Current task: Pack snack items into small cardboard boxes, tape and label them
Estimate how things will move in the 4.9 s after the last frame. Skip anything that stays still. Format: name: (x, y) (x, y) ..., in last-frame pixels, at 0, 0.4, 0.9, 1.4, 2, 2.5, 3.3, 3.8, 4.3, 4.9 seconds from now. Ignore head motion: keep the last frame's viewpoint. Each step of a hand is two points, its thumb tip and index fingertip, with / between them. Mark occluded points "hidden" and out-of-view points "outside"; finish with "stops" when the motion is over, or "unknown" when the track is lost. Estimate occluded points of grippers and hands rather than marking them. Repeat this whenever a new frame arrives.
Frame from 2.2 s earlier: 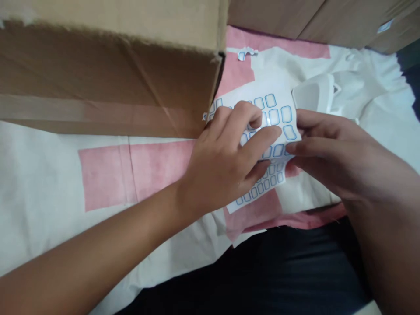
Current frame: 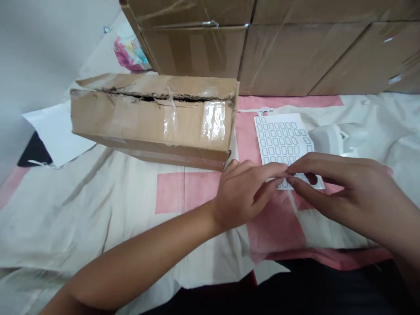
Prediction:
taped brown cardboard box: (157, 118) (157, 118) (172, 135) (176, 138) (182, 141) (224, 172) (232, 175) (224, 175) (206, 164) outside
small blue-bordered label: (286, 174) (285, 146) (245, 162) hidden hidden hidden hidden hidden hidden hidden
right hand: (291, 181)/(289, 182) (288, 153)/(291, 158) (260, 171)/(256, 176) (258, 185)/(245, 187) (286, 141)/(305, 140) (325, 232)/(327, 135) (255, 225)/(283, 171) (240, 241)/(274, 187) (249, 253)/(284, 203) outside

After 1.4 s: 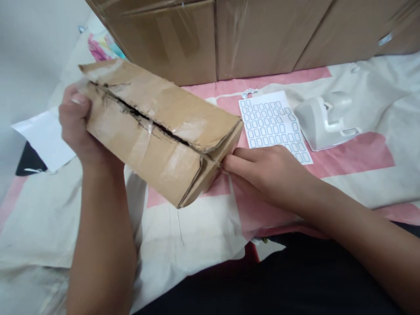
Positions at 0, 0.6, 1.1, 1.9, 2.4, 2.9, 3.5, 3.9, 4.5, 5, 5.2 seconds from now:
taped brown cardboard box: (164, 132) (170, 134) (214, 160) (219, 160) (210, 161) (188, 150) outside outside outside stops
long cardboard box with torn flaps: hidden hidden (97, 2) (97, 2) (97, 2) (97, 2) (97, 2) (97, 2) (97, 2) outside outside
right hand: (242, 166)/(230, 169) (266, 117)/(287, 114) (289, 192)/(288, 96) (237, 203)/(238, 135) (223, 219)/(230, 152) (227, 226)/(237, 165) outside outside (81, 51)/outside outside/(114, 19) (82, 8)/(106, 26)

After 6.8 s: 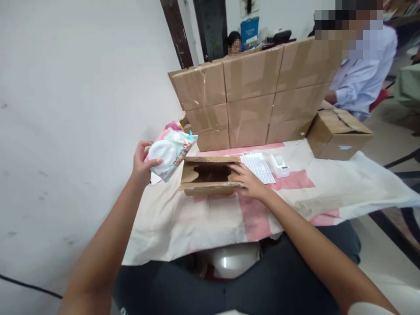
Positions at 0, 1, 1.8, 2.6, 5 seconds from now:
colorful soft pack with white lid: (171, 153) (217, 179) (213, 179) (213, 179) hidden
long cardboard box with torn flaps: (210, 176) (209, 177) (221, 177) (221, 175) hidden
left hand: (161, 162)/(150, 148) (217, 176)/(219, 174) (162, 244)/(157, 244) (198, 170)/(197, 175) unknown
right hand: (231, 187)/(226, 184) (235, 188)/(236, 191) (233, 189)/(230, 184) (228, 184)/(228, 170) (278, 151)/(282, 154)

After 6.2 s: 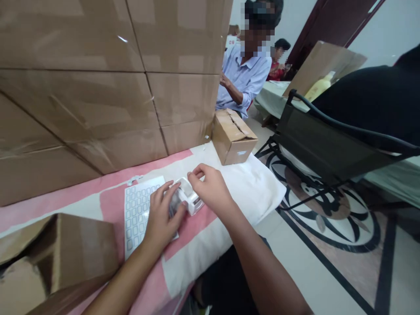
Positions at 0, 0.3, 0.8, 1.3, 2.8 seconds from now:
left hand: (183, 201)/(180, 184) (183, 201)/(181, 184) (183, 201)/(182, 184) (191, 207)/(182, 182) (195, 209)/(178, 179)
right hand: (190, 174)/(192, 179) (194, 183)/(201, 193) (188, 184)/(204, 198) (187, 187)/(192, 194) (191, 196)/(206, 198)

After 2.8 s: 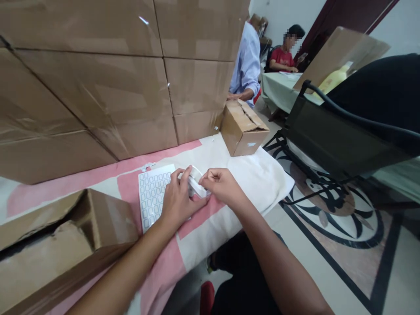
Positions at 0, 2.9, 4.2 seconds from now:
right hand: (204, 181)/(218, 183) (207, 191)/(220, 199) (200, 194)/(200, 198)

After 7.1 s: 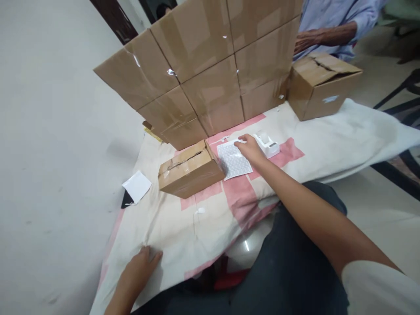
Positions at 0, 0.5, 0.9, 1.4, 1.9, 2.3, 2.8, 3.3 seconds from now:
sheet of blue-bordered labels: (234, 158) (239, 147) (236, 154) (247, 176) (250, 180) (243, 181) (239, 175) (241, 185)
left hand: (161, 254)/(157, 254) (218, 270)/(218, 259) (227, 197)/(231, 193) (225, 206)/(219, 194) (218, 207)/(216, 207) (217, 206)/(216, 206) (221, 208)/(217, 200) (219, 208)/(220, 205)
right hand: (236, 144)/(239, 139) (244, 147)/(237, 144) (239, 162)/(233, 157) (229, 207)/(235, 215) (231, 214)/(230, 213) unknown

